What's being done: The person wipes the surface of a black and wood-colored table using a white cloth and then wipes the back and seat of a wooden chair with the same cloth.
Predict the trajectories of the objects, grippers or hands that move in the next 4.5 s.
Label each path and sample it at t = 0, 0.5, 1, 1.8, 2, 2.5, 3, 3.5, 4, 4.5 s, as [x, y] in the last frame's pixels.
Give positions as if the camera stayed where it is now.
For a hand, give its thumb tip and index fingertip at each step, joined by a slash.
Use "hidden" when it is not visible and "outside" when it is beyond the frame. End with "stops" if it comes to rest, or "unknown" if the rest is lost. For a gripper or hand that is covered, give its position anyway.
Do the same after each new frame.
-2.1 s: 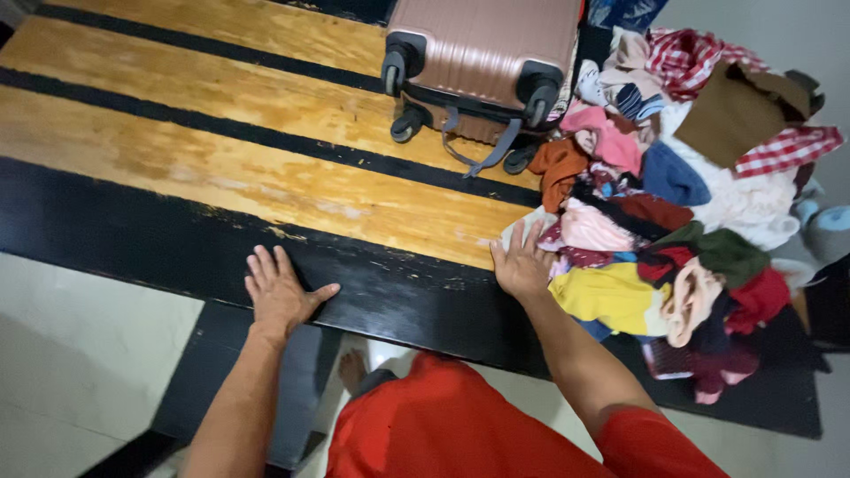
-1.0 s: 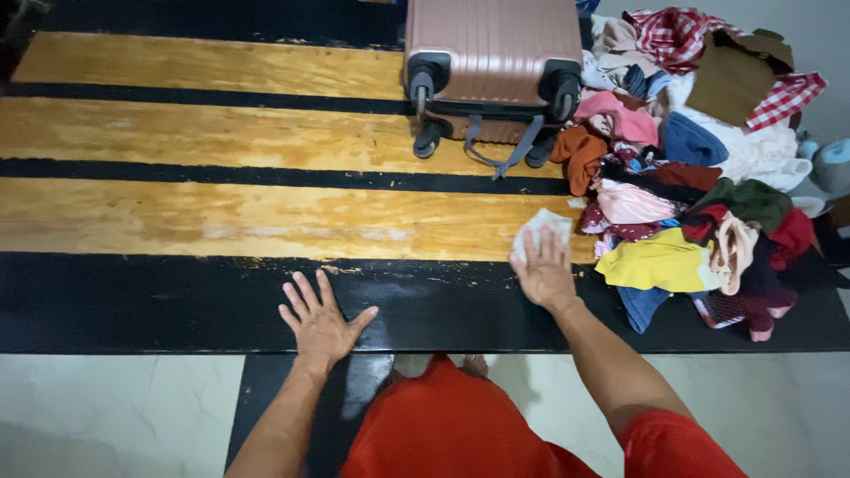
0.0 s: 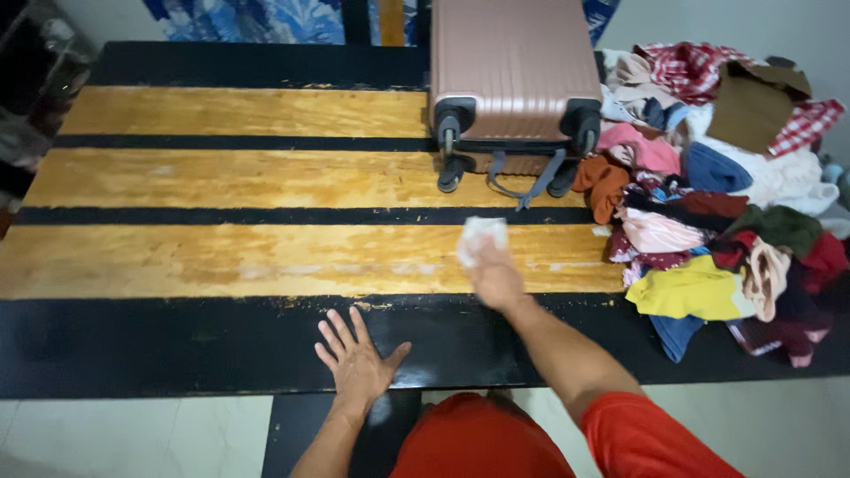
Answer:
white cloth: [482, 239] [546, 284] [644, 379] outside outside outside outside outside outside outside
left hand: [409, 346]/[347, 311] [432, 337]/[410, 293] [636, 381]/[631, 358] outside outside outside outside outside outside outside
right hand: [470, 267]/[466, 243] [559, 277]/[549, 277] [662, 385]/[650, 362] outside outside outside outside outside outside outside

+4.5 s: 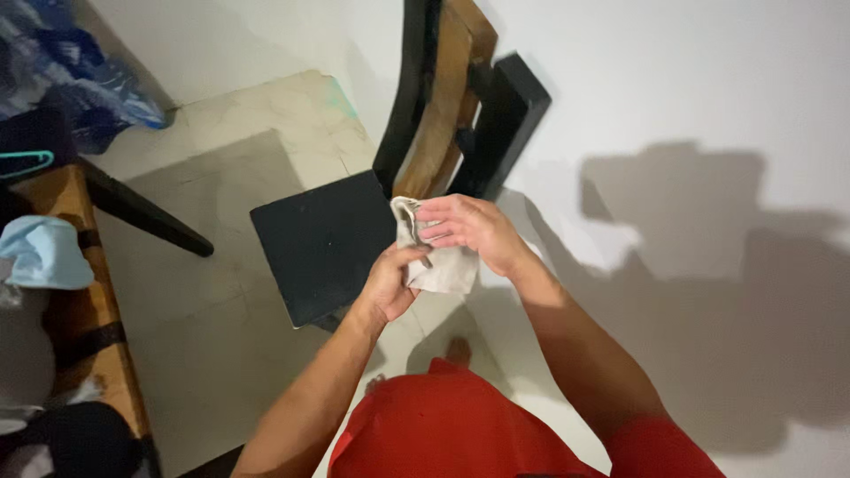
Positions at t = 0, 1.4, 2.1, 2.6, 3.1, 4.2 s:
white cloth: [437, 255] [383, 247] [353, 233] [376, 225] [398, 120] [400, 163]
left hand: [422, 248]/[432, 237] [359, 235]/[373, 235] [346, 217]/[353, 220] [377, 220]/[379, 210] [416, 153]/[406, 129] [434, 196]/[410, 171]
right hand: [456, 196]/[427, 208] [418, 230]/[407, 220] [358, 224]/[366, 216] [390, 202]/[383, 205] [441, 160]/[455, 120] [459, 144]/[437, 121]

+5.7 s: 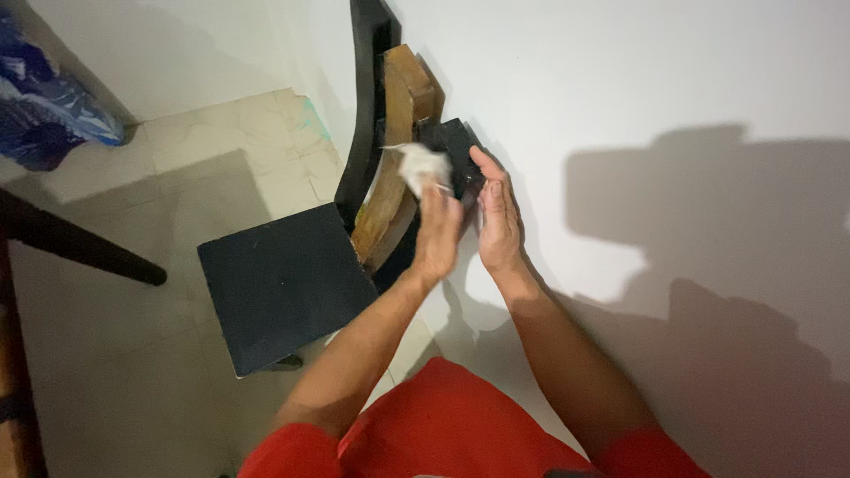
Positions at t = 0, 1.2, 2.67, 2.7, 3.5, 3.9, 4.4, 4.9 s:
white cloth: [424, 167] [427, 191] [424, 221] [427, 212] [429, 207] [390, 150] [410, 127] [404, 143]
left hand: [452, 200]/[429, 179] [455, 214]/[437, 190] [450, 234]/[434, 218] [454, 232]/[438, 213] [452, 230]/[437, 210] [401, 160]/[396, 152] [429, 158]/[423, 134] [433, 158]/[416, 147]
right hand: [501, 183]/[478, 152] [487, 174]/[470, 144] [482, 172]/[471, 146] [482, 172]/[472, 146] [480, 160]/[473, 132] [461, 145]/[463, 122] [456, 113]/[443, 114] [452, 106]/[440, 111]

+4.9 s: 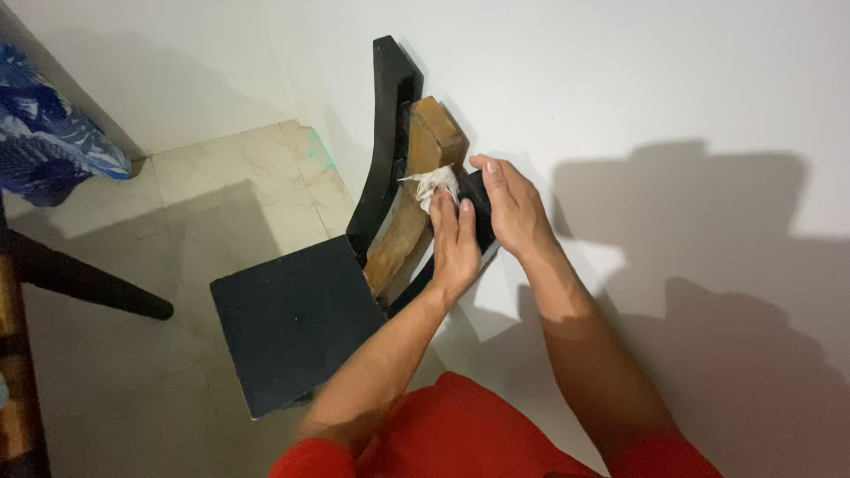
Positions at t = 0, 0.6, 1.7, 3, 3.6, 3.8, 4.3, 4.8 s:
white cloth: [436, 187] [436, 162] [416, 145] [421, 184] [429, 170] [426, 204] [435, 132] [429, 199]
left hand: [465, 205]/[446, 190] [463, 190]/[448, 163] [435, 166]/[423, 145] [446, 186]/[433, 178] [460, 194]/[442, 180] [447, 204]/[436, 201] [459, 160]/[441, 142] [449, 214]/[436, 206]

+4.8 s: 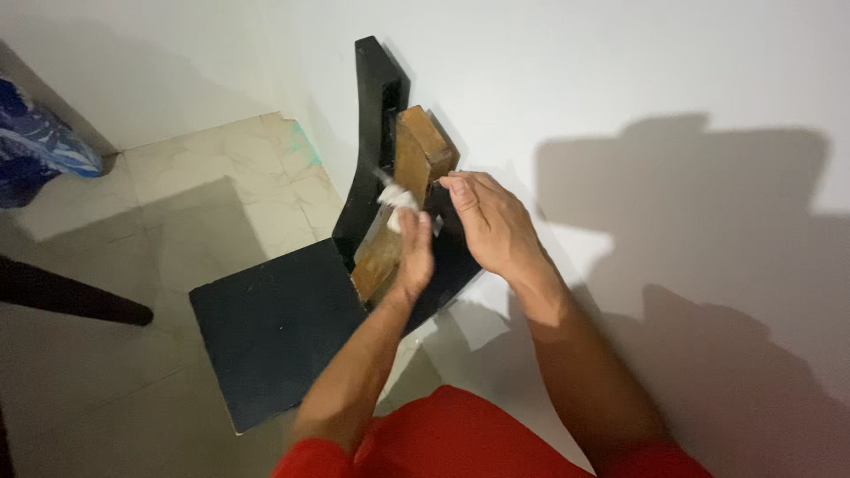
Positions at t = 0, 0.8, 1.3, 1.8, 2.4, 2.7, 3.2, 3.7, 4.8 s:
white cloth: [398, 203] [395, 219] [402, 173] [407, 192] [407, 234] [400, 247] [390, 241] [389, 231] [389, 230]
left hand: [421, 218]/[407, 209] [415, 221]/[401, 218] [433, 200]/[417, 186] [427, 209]/[417, 197] [400, 232]/[410, 223] [385, 239]/[391, 228] [403, 253]/[396, 244] [400, 244]/[391, 233] [399, 246]/[392, 235]
right hand: [461, 179]/[446, 180] [469, 190]/[452, 191] [471, 187]/[457, 187] [471, 178]/[455, 182] [461, 183]/[451, 185] [454, 180]/[443, 185] [408, 175]/[403, 179] stops

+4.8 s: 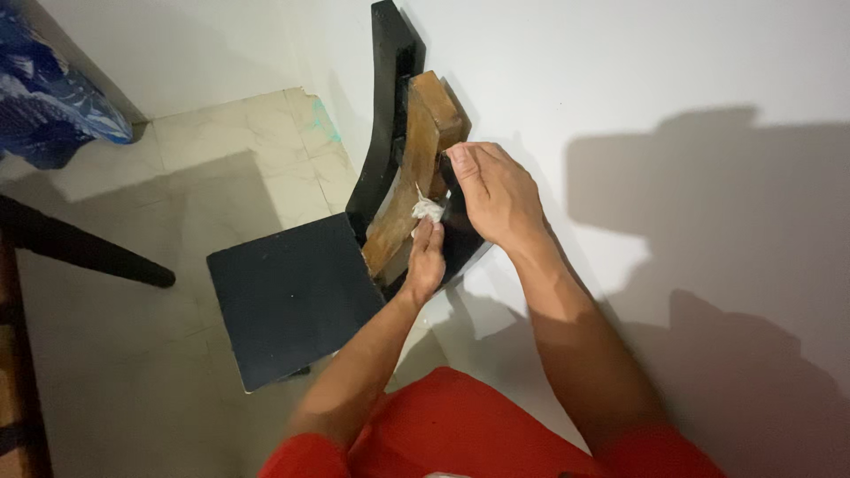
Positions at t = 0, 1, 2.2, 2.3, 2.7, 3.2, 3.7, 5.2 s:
white cloth: [428, 210] [435, 216] [439, 242] [444, 233] [442, 257] [448, 258] [449, 239] [434, 276]
left hand: [436, 227]/[429, 216] [430, 227]/[431, 219] [453, 259]/[443, 246] [459, 258]/[448, 242] [463, 278]/[446, 259] [460, 285]/[444, 258] [452, 262]/[462, 246] [447, 289]/[446, 282]
right hand: [464, 149]/[453, 155] [464, 145]/[457, 155] [453, 132]/[459, 142] [458, 133]/[466, 135] [464, 207]/[458, 195] [462, 304]/[443, 269] [460, 306]/[454, 263] [457, 334]/[443, 297]

